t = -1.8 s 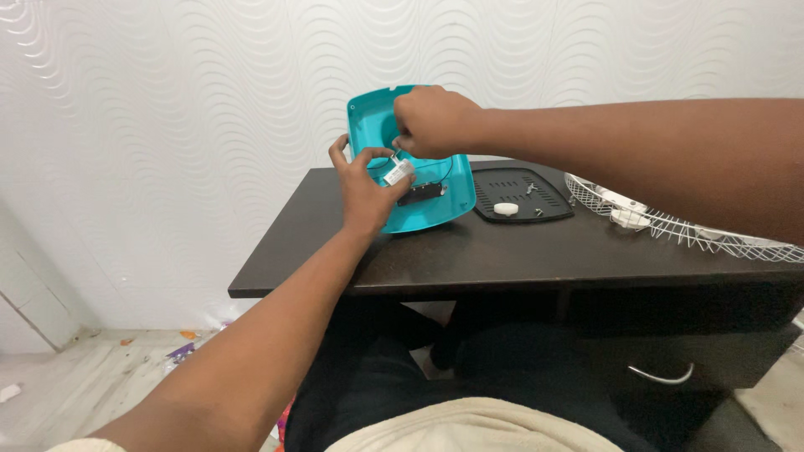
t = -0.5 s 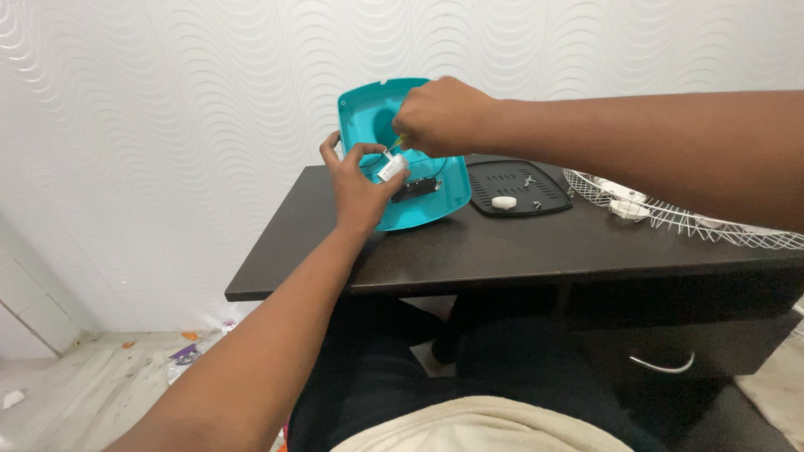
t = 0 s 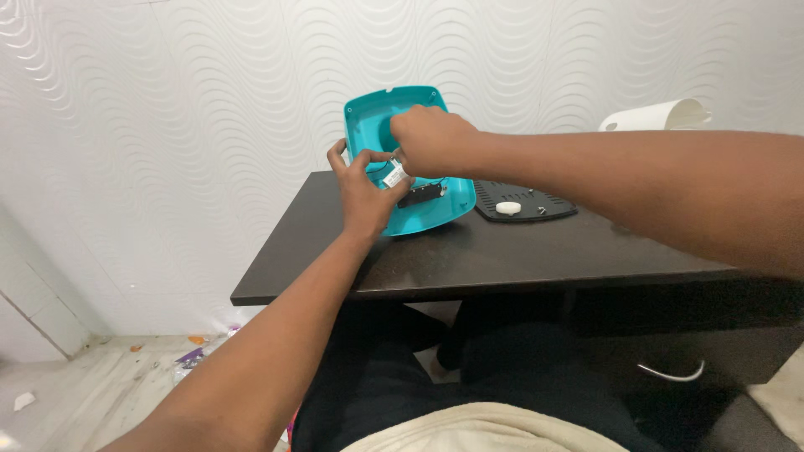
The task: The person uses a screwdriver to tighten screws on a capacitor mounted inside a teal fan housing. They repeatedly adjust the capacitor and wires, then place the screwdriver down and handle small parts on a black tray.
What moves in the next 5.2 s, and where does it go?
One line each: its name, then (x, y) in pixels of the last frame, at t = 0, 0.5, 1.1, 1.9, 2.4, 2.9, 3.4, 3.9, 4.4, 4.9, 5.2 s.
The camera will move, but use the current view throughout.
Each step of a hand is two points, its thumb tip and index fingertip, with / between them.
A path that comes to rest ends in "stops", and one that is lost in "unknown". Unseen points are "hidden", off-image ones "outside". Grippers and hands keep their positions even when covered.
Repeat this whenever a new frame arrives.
yellow-handled screwdriver: (398, 153) (413, 149) (400, 157) (534, 171) (536, 172) (553, 166) (575, 170) (555, 193) (554, 192) (556, 187) (561, 182)
left hand: (411, 181)/(388, 162) (413, 178)/(389, 157) (408, 180)/(384, 161) (375, 172)/(341, 141) (362, 170)/(348, 153) (368, 173)/(347, 157) (383, 176)/(355, 132) (493, 249)/(511, 226) (519, 215)/(526, 191) (534, 222)/(523, 177) (533, 224)/(521, 194)
right hand: (405, 163)/(415, 148) (413, 163)/(412, 139) (409, 165)/(417, 159) (533, 177)/(538, 176) (538, 178)/(543, 182) (551, 174)/(551, 181) (562, 177)/(567, 177) (550, 207)/(546, 200) (544, 207)/(555, 199) (553, 204)/(555, 197) (553, 194)/(551, 186)

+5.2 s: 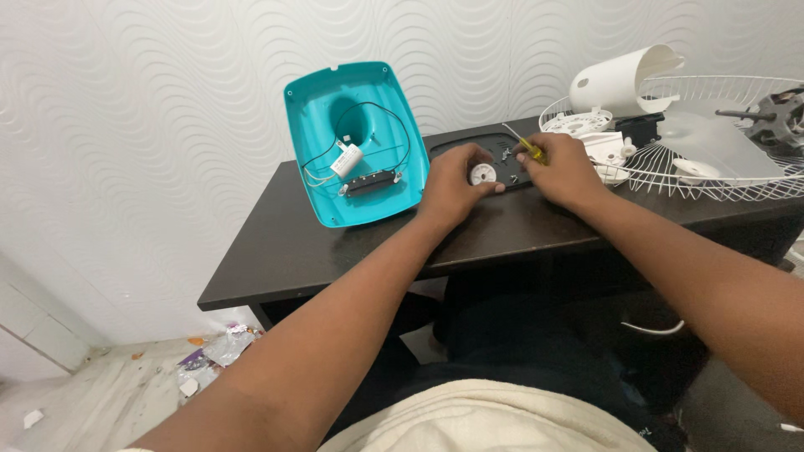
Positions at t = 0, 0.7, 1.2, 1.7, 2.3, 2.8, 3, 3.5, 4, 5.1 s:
yellow-handled screwdriver: (526, 144) (516, 156) (545, 131) (560, 174) (519, 154) (507, 162) (528, 139) (576, 113) (561, 132) (535, 166)
round white plastic knob: (482, 175) (495, 157) (517, 135) (537, 183) (540, 198) (540, 198) (540, 198) (541, 200) (523, 169) (516, 162)
left hand: (502, 191)/(487, 161) (488, 165)/(477, 131) (493, 188)/(495, 175) (500, 197)/(484, 194) (472, 190)/(481, 169) (471, 193)/(479, 171) (480, 184)/(486, 162) (537, 220)/(530, 197) (529, 191)/(516, 164) (522, 175)/(515, 156)
right hand: (520, 157)/(518, 150) (494, 173)/(497, 144) (525, 133)/(526, 131) (542, 197)/(550, 184) (512, 185)/(526, 175) (506, 193)/(517, 181) (515, 168)/(514, 164) (544, 152)/(548, 140) (536, 165)/(533, 155) (534, 176)/(520, 161)

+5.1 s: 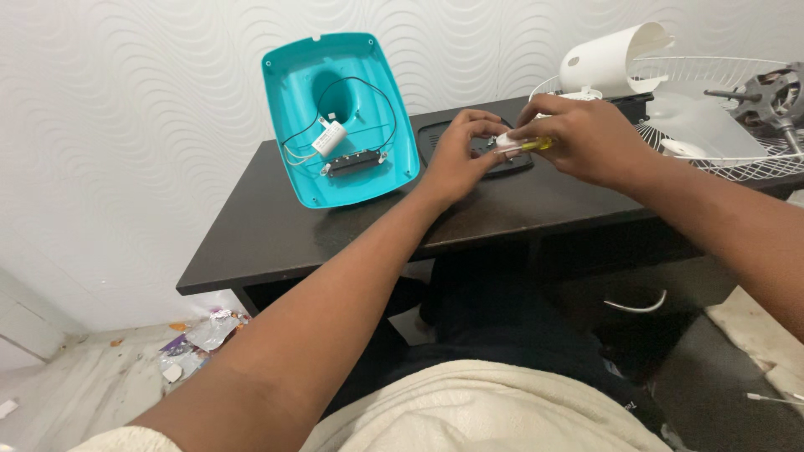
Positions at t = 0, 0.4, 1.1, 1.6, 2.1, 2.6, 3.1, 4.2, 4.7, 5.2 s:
yellow-handled screwdriver: (528, 146) (621, 93) (643, 121) (644, 120) (520, 138) (505, 132) (550, 96) (480, 128) (482, 118) (501, 121)
left hand: (515, 155)/(508, 135) (519, 155)/(507, 135) (498, 156)/(491, 136) (476, 157)/(478, 137) (477, 164)/(478, 152) (476, 164)/(474, 150) (474, 166)/(474, 143) (475, 166)/(474, 153) stops
right hand: (527, 156)/(512, 140) (607, 108)/(612, 92) (647, 155)/(647, 144) (647, 156)/(645, 143) (524, 156)/(525, 145) (515, 147)/(511, 133) (561, 127)/(554, 115) (507, 142)/(491, 130) (497, 140)/(495, 130) (521, 126)/(518, 118)

